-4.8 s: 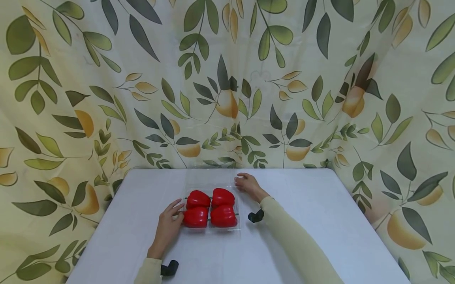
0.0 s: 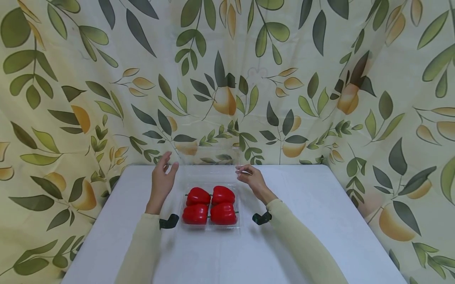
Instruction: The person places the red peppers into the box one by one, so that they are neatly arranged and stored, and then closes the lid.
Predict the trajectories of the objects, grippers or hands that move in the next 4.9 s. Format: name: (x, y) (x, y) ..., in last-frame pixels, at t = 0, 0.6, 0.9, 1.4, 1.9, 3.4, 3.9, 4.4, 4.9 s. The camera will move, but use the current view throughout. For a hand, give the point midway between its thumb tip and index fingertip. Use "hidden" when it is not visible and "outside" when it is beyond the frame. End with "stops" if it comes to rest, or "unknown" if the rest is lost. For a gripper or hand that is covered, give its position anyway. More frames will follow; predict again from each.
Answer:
left hand: (183, 157) (191, 150) (190, 152) (189, 157) (188, 161) (185, 179) (187, 184) (189, 190) (192, 194)
right hand: (246, 173) (246, 175) (246, 174) (247, 171) (252, 167) (246, 179) (246, 184) (245, 187) (246, 190)

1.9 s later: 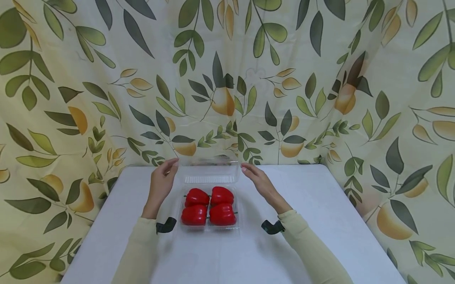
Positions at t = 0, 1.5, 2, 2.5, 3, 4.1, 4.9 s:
left hand: (186, 161) (184, 180) (186, 184) (188, 191) (190, 195) (191, 201) (190, 204)
right hand: (250, 167) (245, 180) (244, 184) (244, 187) (244, 190) (243, 197) (244, 199)

